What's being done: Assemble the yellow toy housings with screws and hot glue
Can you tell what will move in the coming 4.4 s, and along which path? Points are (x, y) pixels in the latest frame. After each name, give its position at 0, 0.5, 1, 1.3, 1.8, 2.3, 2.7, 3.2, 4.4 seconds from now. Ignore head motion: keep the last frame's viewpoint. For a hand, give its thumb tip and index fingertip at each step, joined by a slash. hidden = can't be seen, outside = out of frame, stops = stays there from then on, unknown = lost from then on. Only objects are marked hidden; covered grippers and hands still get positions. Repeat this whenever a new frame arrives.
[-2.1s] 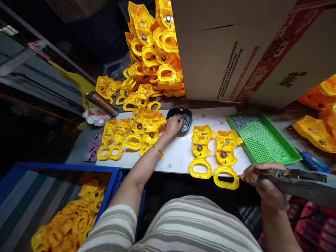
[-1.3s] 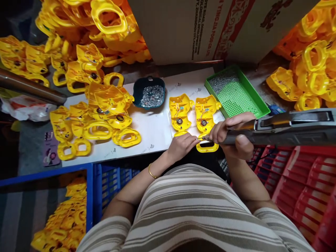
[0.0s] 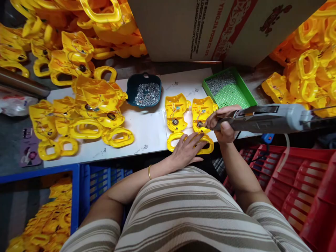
grey electric screwdriver: (262, 120) (247, 114) (261, 116) (272, 118) (256, 135) (263, 134) (254, 133) (247, 129) (214, 102)
yellow toy housing with handle: (202, 122) (200, 121) (199, 122) (201, 122) (194, 124) stops
left hand: (203, 159)/(206, 142) (202, 153)/(206, 145) (201, 151)/(206, 147) (209, 155)/(207, 145) (155, 97)/(155, 93) (164, 103)/(164, 101) (187, 141)/(189, 139) (188, 141)/(190, 140) (184, 137)/(168, 119)
right hand: (223, 123)/(222, 114) (213, 120)/(213, 112) unknown

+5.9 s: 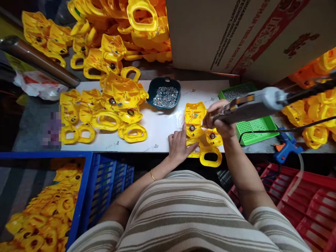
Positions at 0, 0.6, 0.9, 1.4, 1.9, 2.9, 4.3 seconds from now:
grey electric screwdriver: hidden (276, 135) (272, 139) (276, 148) (284, 153) (262, 156) (262, 142)
left hand: (198, 143)/(185, 123) (169, 100)/(169, 98) (169, 100)/(169, 97) (170, 98)/(169, 100) (169, 93)/(170, 96) (195, 152)/(195, 150) (195, 144)/(184, 127)

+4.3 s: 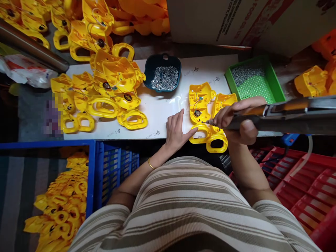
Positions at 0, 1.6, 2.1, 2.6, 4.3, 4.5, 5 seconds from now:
grey electric screwdriver: (284, 118) (237, 91) outside (326, 105) (332, 105) stops
blue hot glue gun: (290, 139) (290, 139) (290, 139) (290, 139) (305, 179) (281, 147) (267, 138)
yellow toy housing with handle: (220, 118) (220, 118) (220, 118) (231, 124) (211, 121) (206, 121) (206, 119)
yellow toy housing with handle: (199, 112) (197, 114) (198, 108) (195, 106) (188, 94) stops
left hand: (198, 129)/(186, 111) (194, 123)/(189, 112) (211, 144)/(216, 130) (197, 141)/(207, 134) (213, 129)/(213, 105) (220, 129)/(220, 103) (218, 130)/(220, 105)
right hand: (243, 125)/(240, 110) (201, 117)/(198, 102) (293, 99)/(293, 95) (272, 123)/(296, 109) (247, 166)/(245, 159) (241, 150)/(235, 142) (240, 146)/(233, 142)

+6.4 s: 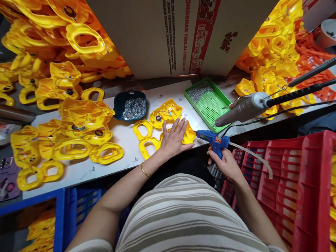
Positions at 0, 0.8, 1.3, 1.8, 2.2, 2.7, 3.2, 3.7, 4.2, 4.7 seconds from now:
blue hot glue gun: (215, 141) (212, 141) (212, 127) (203, 121) (202, 120) (202, 120) (201, 119) (202, 119) (200, 119) (227, 152)
left hand: (193, 143)/(188, 122) (192, 142)/(187, 121) (183, 115)/(171, 98) (184, 123)/(179, 102) (184, 123)/(180, 102) (185, 122)/(180, 102) (185, 123)/(181, 102) (184, 123)/(180, 102) (184, 122)/(180, 100) (180, 117)/(175, 96)
right hand: (209, 151)/(208, 152) (208, 152)/(208, 152) (205, 138)/(201, 136) (199, 130)/(197, 132) (198, 129)/(196, 131) (197, 129)/(197, 135) (198, 129)/(198, 133) (198, 128)/(201, 133) (197, 128)/(198, 130) (220, 162)/(216, 154)

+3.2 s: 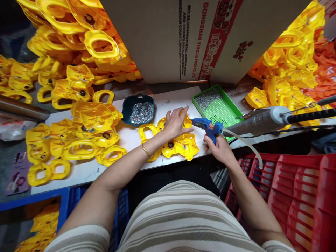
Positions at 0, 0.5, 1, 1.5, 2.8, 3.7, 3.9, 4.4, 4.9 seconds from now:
blue hot glue gun: (209, 127) (209, 127) (208, 127) (245, 169) hidden (263, 140) stops
left hand: (191, 130)/(188, 108) (191, 130)/(188, 108) (190, 128)/(188, 106) (187, 123)/(183, 102) (169, 147)/(163, 136) (169, 148)/(166, 138) (171, 146)/(170, 137) (192, 145)/(192, 143) (191, 146)/(191, 147)
right hand: (205, 137)/(205, 141) (205, 136)/(207, 141) (205, 137)/(204, 138) (228, 177)/(223, 168) unknown

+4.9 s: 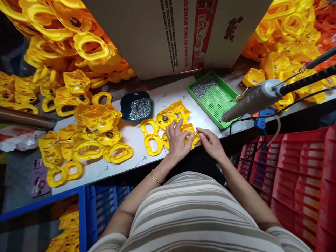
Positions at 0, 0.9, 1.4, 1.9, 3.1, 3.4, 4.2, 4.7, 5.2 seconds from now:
left hand: (192, 136)/(192, 137) (189, 139)/(189, 141) (186, 142)/(185, 131) (191, 140)/(191, 129) (182, 109)/(183, 110) (183, 109)/(184, 109) (183, 111)/(182, 114) (184, 111)/(183, 114) (180, 111)/(180, 111)
right hand: (200, 134)/(195, 130) (190, 136)/(186, 135) (187, 142)/(183, 138) (191, 138)/(188, 134) (184, 105)/(185, 107) (183, 106)/(183, 106) (187, 110)/(184, 110) (184, 108)/(183, 115) (179, 107)/(180, 109)

